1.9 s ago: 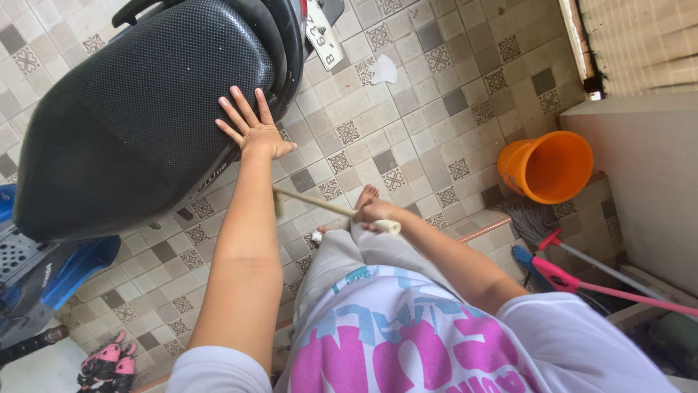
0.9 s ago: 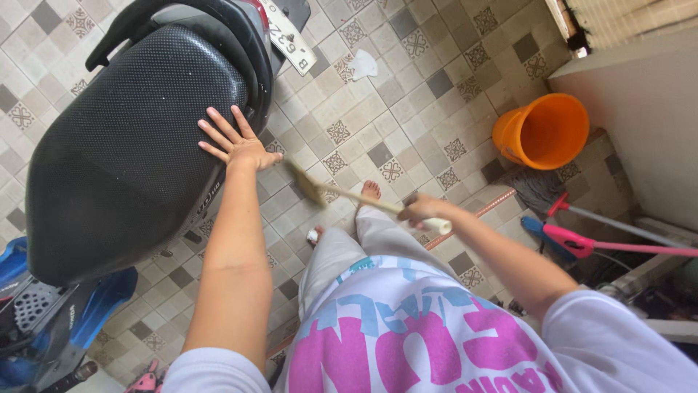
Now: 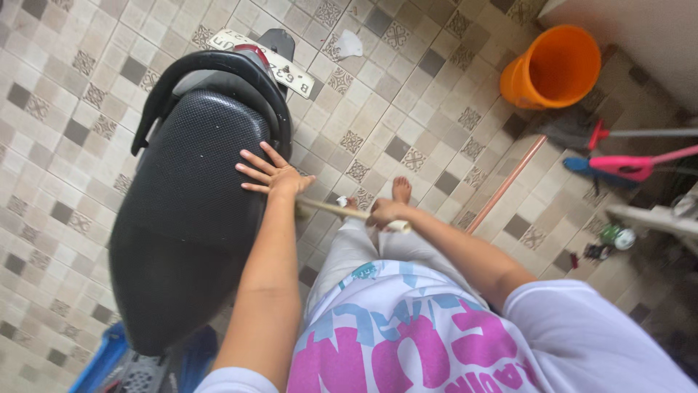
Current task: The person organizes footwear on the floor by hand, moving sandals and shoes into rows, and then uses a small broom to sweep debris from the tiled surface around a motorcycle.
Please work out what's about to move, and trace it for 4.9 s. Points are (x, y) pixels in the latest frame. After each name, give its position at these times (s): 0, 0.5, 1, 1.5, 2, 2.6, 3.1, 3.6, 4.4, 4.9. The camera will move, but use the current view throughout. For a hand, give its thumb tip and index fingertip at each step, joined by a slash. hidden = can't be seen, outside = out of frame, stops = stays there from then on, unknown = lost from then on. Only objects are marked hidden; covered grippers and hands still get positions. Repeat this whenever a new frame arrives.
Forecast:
small cream-colored broom: (340, 211) (377, 120) (462, 223) (439, 136) (545, 136) (559, 56) outside outside outside outside
left hand: (315, 176)/(259, 142) (314, 183)/(260, 146) (311, 184)/(263, 144) (335, 173)/(289, 137) (439, 139)/(423, 87) (497, 76)/(483, 23) outside outside outside outside
right hand: (368, 224)/(375, 224) (405, 185)/(411, 190) (440, 239)/(441, 239) (438, 185)/(438, 186) (518, 150)/(523, 151) (542, 114)/(548, 118) (574, 37)/(579, 41) outside outside outside

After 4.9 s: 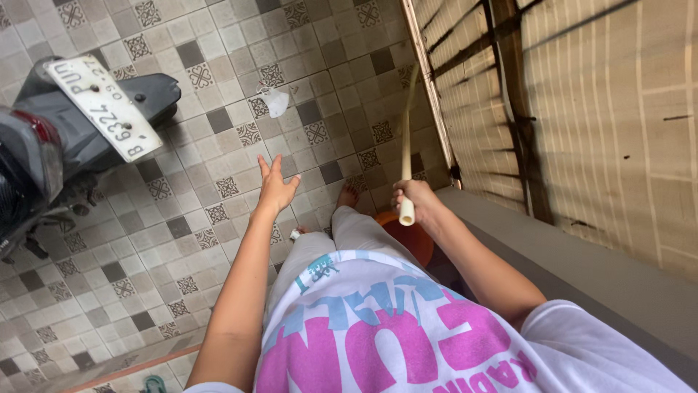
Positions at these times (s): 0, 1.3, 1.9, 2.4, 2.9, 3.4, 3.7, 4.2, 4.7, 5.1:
small cream-colored broom: (407, 147) (307, 107) (198, 141) outside outside outside outside outside outside outside
white paper scrap: (276, 103) (239, 53) outside outside outside outside hidden hidden hidden hidden
left hand: (299, 177)/(278, 153) (210, 196)/(185, 183) (157, 141)/(138, 125) (134, 72)/(118, 62) (101, 24)/(86, 21) outside outside outside outside outside
right hand: (400, 178)/(396, 182) (340, 130)/(344, 133) (242, 150)/(240, 156) outside/(276, 1) outside outside outside outside outside outside

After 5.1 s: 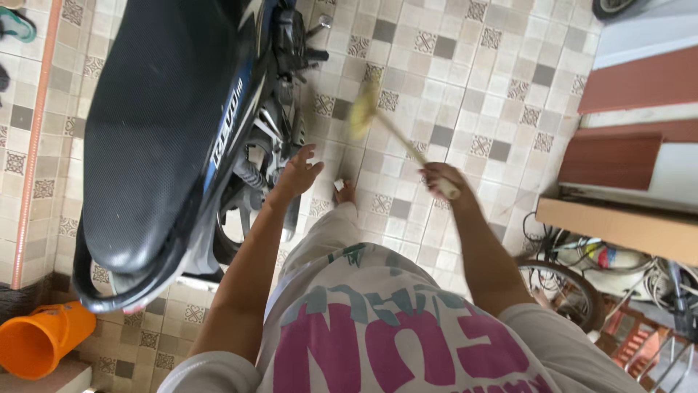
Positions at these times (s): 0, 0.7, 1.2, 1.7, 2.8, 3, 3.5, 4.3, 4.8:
small cream-colored broom: (401, 139) (372, 57) outside outside outside outside outside outside outside
left hand: (322, 164)/(312, 146) (336, 80)/(326, 65) (366, 11)/(351, 1) outside outside outside outside outside outside
right hand: (424, 161)/(418, 169) (408, 68)/(402, 79) outside outside outside outside outside outside outside

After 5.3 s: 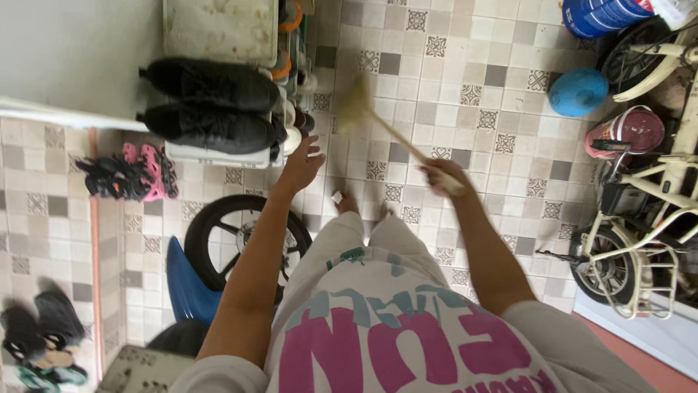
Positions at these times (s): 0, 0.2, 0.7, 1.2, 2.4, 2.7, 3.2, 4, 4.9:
small cream-colored broom: (399, 140) (449, 128) (371, 20) (514, 34) outside outside outside outside outside
left hand: (323, 156)/(316, 137) (320, 140)/(313, 123) (329, 78)/(321, 60) (360, 20)/(354, 3) outside outside outside outside outside
right hand: (427, 158)/(426, 168) (467, 155)/(460, 164) (396, 40)/(392, 50) (541, 59)/(532, 64) (530, 0)/outside outside outside outside outside

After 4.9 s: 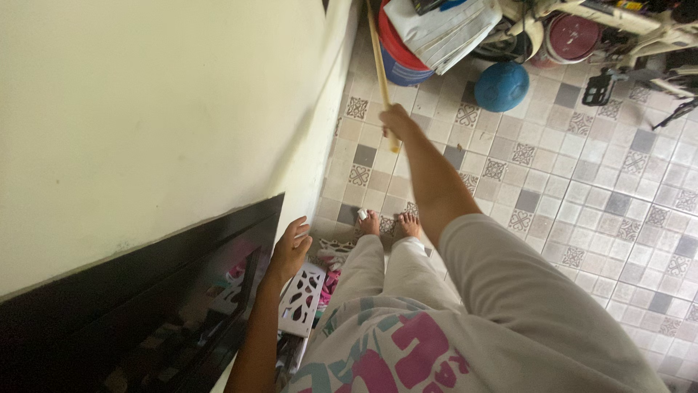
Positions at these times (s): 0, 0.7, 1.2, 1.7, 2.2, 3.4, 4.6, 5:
small cream-colored broom: (381, 74) (417, 173) (543, 200) (581, 188) (605, 197) (478, 199) (528, 127) (601, 168)
blue ball: (502, 86) (502, 86) (502, 86) (502, 86) (560, 109) (428, 152) (434, 107) (434, 107)
left hand: (308, 238)/(303, 218) (363, 198)/(363, 178) (426, 199)/(424, 181) (492, 218)/(488, 198) (491, 220)/(484, 200) (466, 218)/(461, 200) (418, 227)/(412, 212) (449, 217)/(442, 201)
right hand: (379, 113)/(385, 116) (430, 232)/(428, 240) (551, 227)/(549, 233) (561, 233)/(560, 239) (604, 263)/(602, 263) (488, 211)/(496, 217) (541, 139)/(543, 146) (577, 196)/(574, 198)

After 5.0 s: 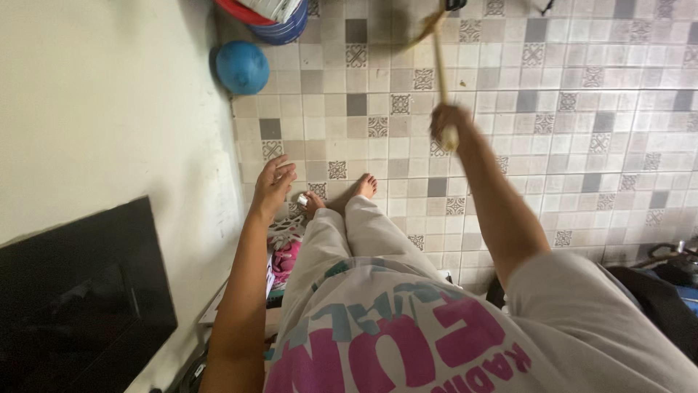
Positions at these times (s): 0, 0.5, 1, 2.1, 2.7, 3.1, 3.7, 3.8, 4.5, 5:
small cream-colored broom: (441, 74) (337, 165) (452, 110) (450, 210) (475, 182) (529, 157) (538, 132) (574, 118) (502, 20) (674, 16)
blue ball: (241, 68) (257, 96) (293, 132) (345, 86) stops
left hand: (291, 172)/(285, 157) (313, 147)/(307, 132) (315, 154)/(310, 140) (419, 88)/(429, 78) (439, 111)/(450, 104) (448, 82)/(455, 72) (507, 58)/(508, 43) (495, 53)/(495, 40) outside outside
right hand: (429, 110)/(428, 113) (367, 182)/(367, 184) (438, 165)/(440, 168) (382, 269)/(380, 274) (464, 197)/(462, 201) (476, 172)/(473, 172) (533, 171)/(527, 166) (552, 153)/(546, 157) (513, 61)/(507, 65) (635, 64)/(625, 66)

